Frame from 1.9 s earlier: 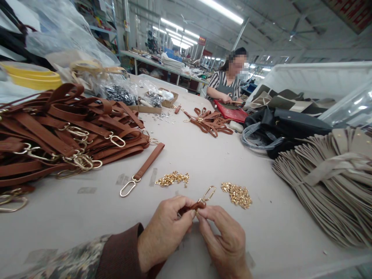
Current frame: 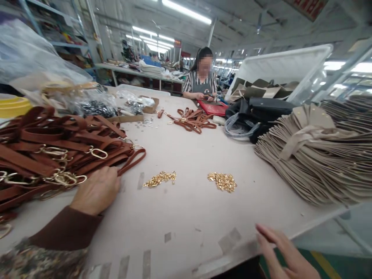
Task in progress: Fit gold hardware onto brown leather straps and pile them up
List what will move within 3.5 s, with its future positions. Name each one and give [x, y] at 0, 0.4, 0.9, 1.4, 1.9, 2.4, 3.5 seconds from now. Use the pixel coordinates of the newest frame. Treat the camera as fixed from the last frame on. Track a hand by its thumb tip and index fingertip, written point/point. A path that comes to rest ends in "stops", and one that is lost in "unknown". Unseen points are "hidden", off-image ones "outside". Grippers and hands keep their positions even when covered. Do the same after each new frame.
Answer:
brown leather strap with gold clasp: [128, 165] [130, 159] [164, 181] [175, 187] [180, 190] [177, 187] [180, 190]
left hand: [118, 173]/[118, 178] [130, 170]/[129, 172] [165, 195]/[166, 189] [171, 203]/[175, 204] [170, 207]/[179, 210] [172, 205]/[178, 198] [172, 202]/[173, 204]
right hand: [262, 241]/[259, 228] [175, 185]/[171, 186] [179, 187]/[177, 194] [168, 205]/[169, 207] [170, 208]/[177, 208] [187, 200]/[187, 196] [209, 177]/[209, 180]

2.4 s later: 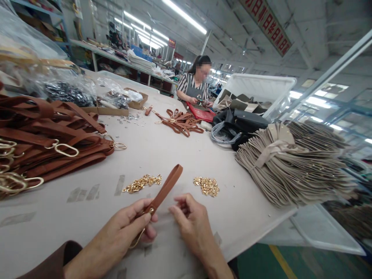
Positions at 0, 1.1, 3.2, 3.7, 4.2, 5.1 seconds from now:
brown leather strap with gold clasp: hidden hidden hidden hidden [14, 208] [140, 180]
left hand: [157, 214]/[163, 205] [158, 210]/[157, 212] unknown
right hand: [173, 207]/[173, 203] [195, 182]/[194, 185] unknown

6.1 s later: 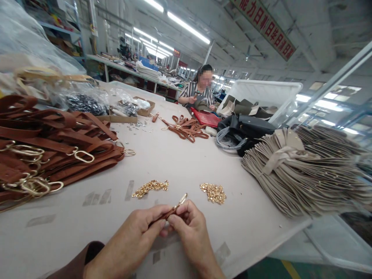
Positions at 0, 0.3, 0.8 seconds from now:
brown leather strap with gold clasp: [170, 213] [166, 205] [165, 209]
left hand: [170, 222]/[182, 220] [168, 211]/[174, 202] [171, 215]/[173, 219]
right hand: [167, 217]/[176, 219] [197, 194]/[194, 191] [202, 188]/[201, 191]

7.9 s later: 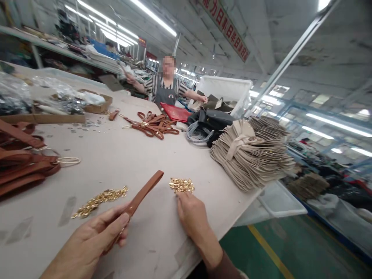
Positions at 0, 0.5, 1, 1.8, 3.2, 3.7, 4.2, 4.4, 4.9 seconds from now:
brown leather strap with gold clasp: [138, 200] [145, 202] [152, 204] [149, 203] hidden hidden hidden hidden hidden

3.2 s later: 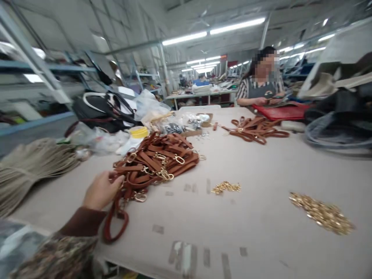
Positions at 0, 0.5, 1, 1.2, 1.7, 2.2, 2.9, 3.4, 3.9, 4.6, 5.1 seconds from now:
brown leather strap with gold clasp: [115, 219] [122, 214] [133, 206] [198, 215] [230, 217] [247, 238] [244, 237] [252, 233] [252, 232] [252, 233] [247, 235]
right hand: [263, 230]/[268, 224] [262, 240]/[251, 226] [218, 202]/[213, 195] [231, 203]/[227, 205] [265, 215]/[264, 218] [268, 227]/[264, 228] [257, 231]/[256, 235] [256, 238]/[256, 243] [258, 237]/[262, 245] [258, 231]/[266, 239] [312, 214]/[303, 212]

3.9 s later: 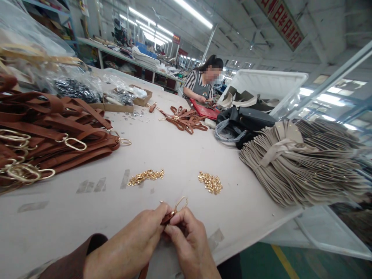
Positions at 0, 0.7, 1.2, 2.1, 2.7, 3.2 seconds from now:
brown leather strap with gold clasp: [166, 220] [165, 222] [159, 226] [166, 216] [165, 208] [167, 209]
left hand: [166, 224]/[172, 229] [172, 222]/[181, 226] [168, 202]/[175, 199] [174, 208]/[175, 211] [169, 208]/[174, 209] [169, 210]/[176, 211]
right hand: [168, 227]/[171, 232] [170, 220]/[175, 225] [209, 189]/[205, 188] [194, 203]/[192, 204] [177, 212]/[171, 209] [176, 212]/[175, 210]

